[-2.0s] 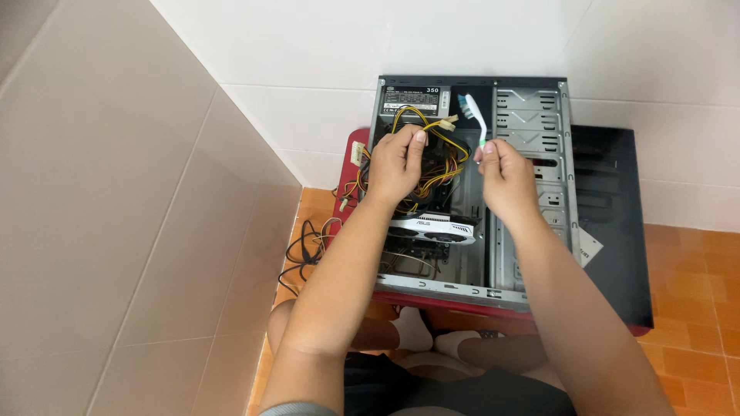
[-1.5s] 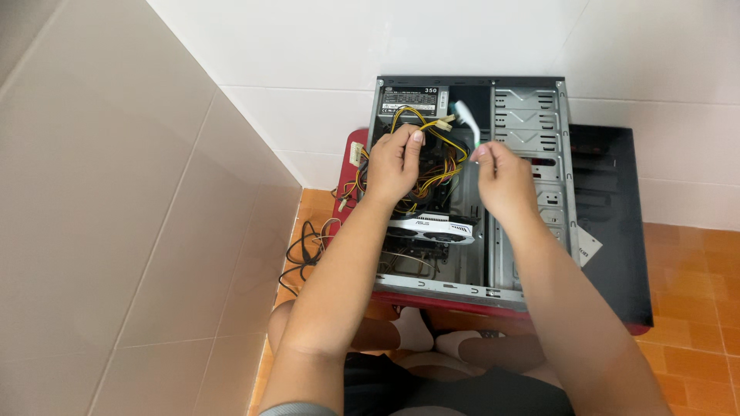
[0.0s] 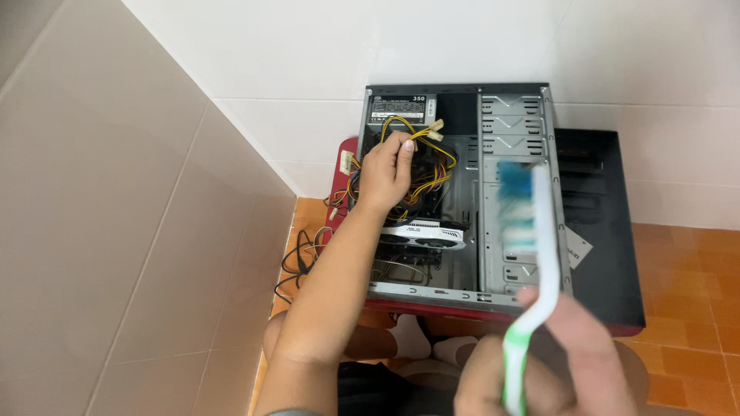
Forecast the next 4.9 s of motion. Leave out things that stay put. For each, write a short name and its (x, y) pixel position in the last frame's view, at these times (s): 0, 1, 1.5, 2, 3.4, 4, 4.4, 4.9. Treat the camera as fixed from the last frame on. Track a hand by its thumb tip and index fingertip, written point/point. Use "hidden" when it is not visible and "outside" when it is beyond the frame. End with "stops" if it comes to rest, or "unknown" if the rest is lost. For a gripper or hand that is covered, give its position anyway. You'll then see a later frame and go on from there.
white and green toothbrush: hidden (511, 112) (512, 133) (566, 146) (592, 165) (622, 172) (645, 172) (657, 165)
yellow and black power cable with white connectors: (408, 134) (407, 136) (448, 145) (469, 145) (524, 154) (530, 186) (546, 193) (546, 185)
left hand: (409, 143)/(412, 149) (411, 140)/(415, 136) (426, 148)/(426, 132) (362, 184)/(344, 167) outside outside outside (340, 223)/(339, 212)

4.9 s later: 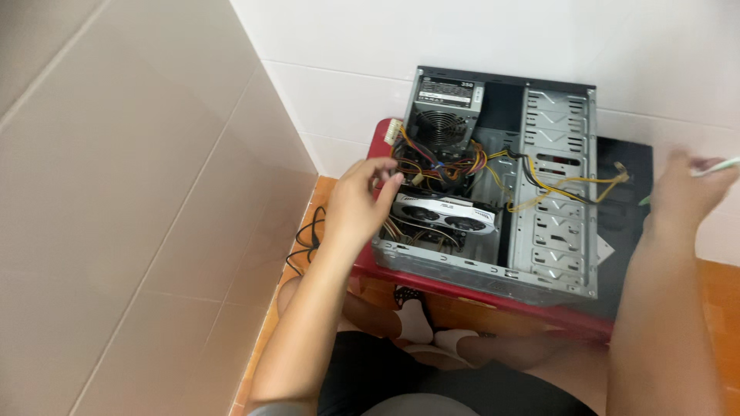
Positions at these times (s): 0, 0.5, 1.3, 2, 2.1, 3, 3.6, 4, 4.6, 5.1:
white and green toothbrush: (697, 174) (550, 144) (518, 141) (522, 135) (516, 140) (505, 147) (525, 140) (529, 140) (537, 137) (547, 137)
multicoloured power cable with black connectors: (430, 173) (420, 164) (468, 123) (466, 128) (467, 128) (465, 130) (488, 151) (498, 153) stops
left hand: (399, 176)/(397, 168) (403, 153)/(399, 150) (470, 112)/(474, 117) (465, 119)/(468, 119) (465, 120)/(468, 119) (464, 123)/(467, 120) (486, 149)/(488, 140) (498, 155)/(500, 144) (494, 146)/(500, 138) (498, 150)/(504, 148)
right hand: (680, 148)/(697, 169) (560, 143)/(531, 158) (523, 146)/(521, 146) (530, 146)/(525, 145) (522, 150)/(516, 148) (515, 154)/(511, 152) (508, 156)/(510, 151) (512, 153)/(516, 149) (517, 146)/(510, 146) (519, 148)/(514, 146)

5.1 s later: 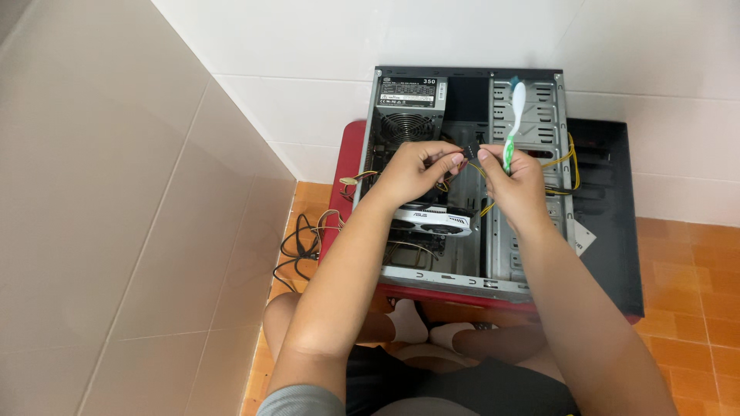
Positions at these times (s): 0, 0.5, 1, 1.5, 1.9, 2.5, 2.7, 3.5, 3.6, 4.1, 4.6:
white and green toothbrush: (510, 139) (470, 152) (481, 144) (471, 155) (470, 155) (471, 152) (470, 151) (482, 145) (474, 150) (466, 156) (486, 141)
multicoloured power cable with black connectors: (462, 157) (435, 134) (434, 133) (431, 135) (428, 134) (433, 135) (433, 134) (427, 133) (430, 135) (428, 135) (457, 155)
left hand: (460, 157)/(467, 155) (436, 131)/(439, 125) (431, 129)/(436, 124) (423, 129)/(433, 128) (422, 127)/(431, 128) (426, 129)/(434, 129) (426, 129)/(434, 127) (419, 126)/(425, 122) (423, 127)/(430, 124) (419, 126)/(425, 122) (454, 156)/(459, 148)
right hand: (482, 153)/(477, 150) (478, 158)/(471, 172) (488, 152)/(479, 166) (479, 156)/(468, 176) (482, 156)/(468, 173) (480, 156)/(465, 173) (479, 157)/(465, 174) (492, 152)/(476, 170) (485, 154)/(470, 172) (477, 159)/(464, 174) (467, 162)/(467, 154)

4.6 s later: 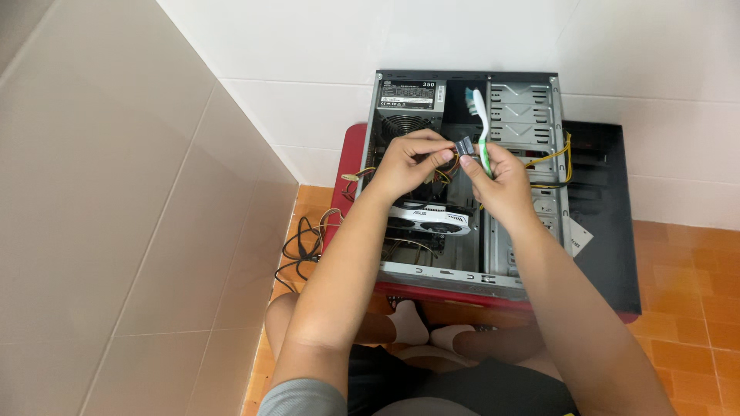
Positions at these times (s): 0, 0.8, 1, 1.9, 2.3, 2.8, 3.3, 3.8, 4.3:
white and green toothbrush: (483, 139) (532, 127) (532, 127) (493, 141) (494, 140) (487, 146) (490, 144) (506, 138) (481, 147)
multicoloured power cable with black connectors: (456, 153) (458, 152) (458, 151) (434, 158) (430, 143) (444, 144) stops
left hand: (453, 154)/(457, 145) (428, 129)/(431, 155) (428, 135)/(429, 143) (417, 115)/(433, 102) (430, 118)/(436, 116) (445, 140)/(448, 143) (446, 138)/(451, 142) (442, 137)/(446, 146) (444, 138)/(448, 151)
right hand: (465, 159)/(465, 152) (498, 145)/(498, 144) (501, 143)/(499, 143) (476, 157)/(478, 159) (503, 145)/(483, 155) (493, 148)/(492, 148) (500, 146)/(503, 148) (514, 141)/(513, 143) (493, 148)/(495, 149)

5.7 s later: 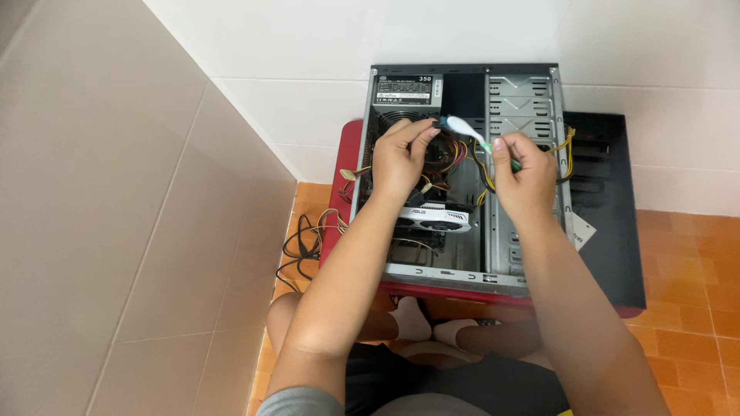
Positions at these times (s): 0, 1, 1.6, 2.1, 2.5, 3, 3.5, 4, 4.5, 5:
white and green toothbrush: (487, 147) (488, 145) (492, 141) (482, 148) (510, 140) (509, 134) (474, 144) (474, 147) (473, 152) (496, 137)
multicoloured power cable with black connectors: (436, 135) (435, 132) (435, 134) (442, 141) (458, 145) (462, 148) (438, 125) (440, 125) (440, 126) (461, 143)
left hand: (435, 128)/(438, 123) (428, 128)/(433, 118) (427, 127)/(431, 118) (440, 135)/(445, 128) (460, 150)/(463, 140) (455, 147)/(463, 160) (434, 130)/(444, 131) (434, 130)/(444, 128) (434, 130)/(444, 128) (458, 142)/(468, 147)
right hand: (498, 141)/(490, 154) (499, 139)/(494, 156) (507, 138)/(500, 151) (482, 153)/(478, 151) (484, 147)/(485, 140) (493, 141)/(490, 139) (482, 151)/(474, 164) (480, 155)/(466, 166) (481, 155)/(467, 163) (489, 142)/(478, 143)

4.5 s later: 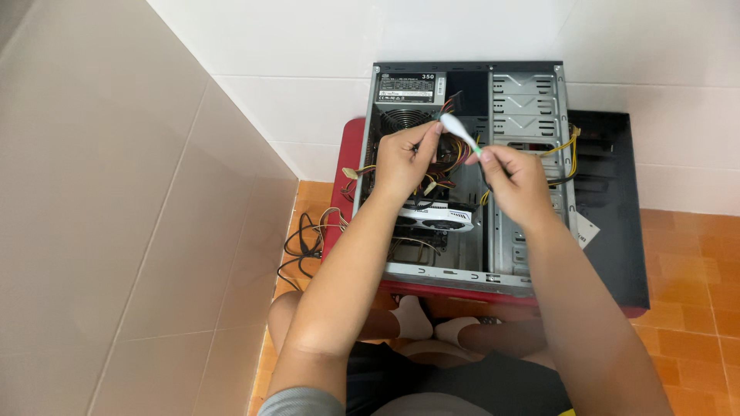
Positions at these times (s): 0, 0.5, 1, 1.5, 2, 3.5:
white and green toothbrush: (476, 150) (500, 135) (482, 145) (477, 156) (468, 163) (453, 181)
multicoloured power cable with black connectors: (443, 124) (464, 142) (462, 158) (428, 147) (430, 148) (421, 145)
left hand: (438, 129)/(447, 126) (462, 140)/(471, 145) (464, 152)/(474, 145) (427, 126)/(435, 123) (430, 131)/(434, 134) (414, 116)/(419, 121)
right hand: (484, 153)/(470, 162) (493, 140)/(482, 141) (472, 157)/(476, 171) (487, 153)/(483, 176) (477, 157)/(484, 182) (455, 177)/(460, 179)

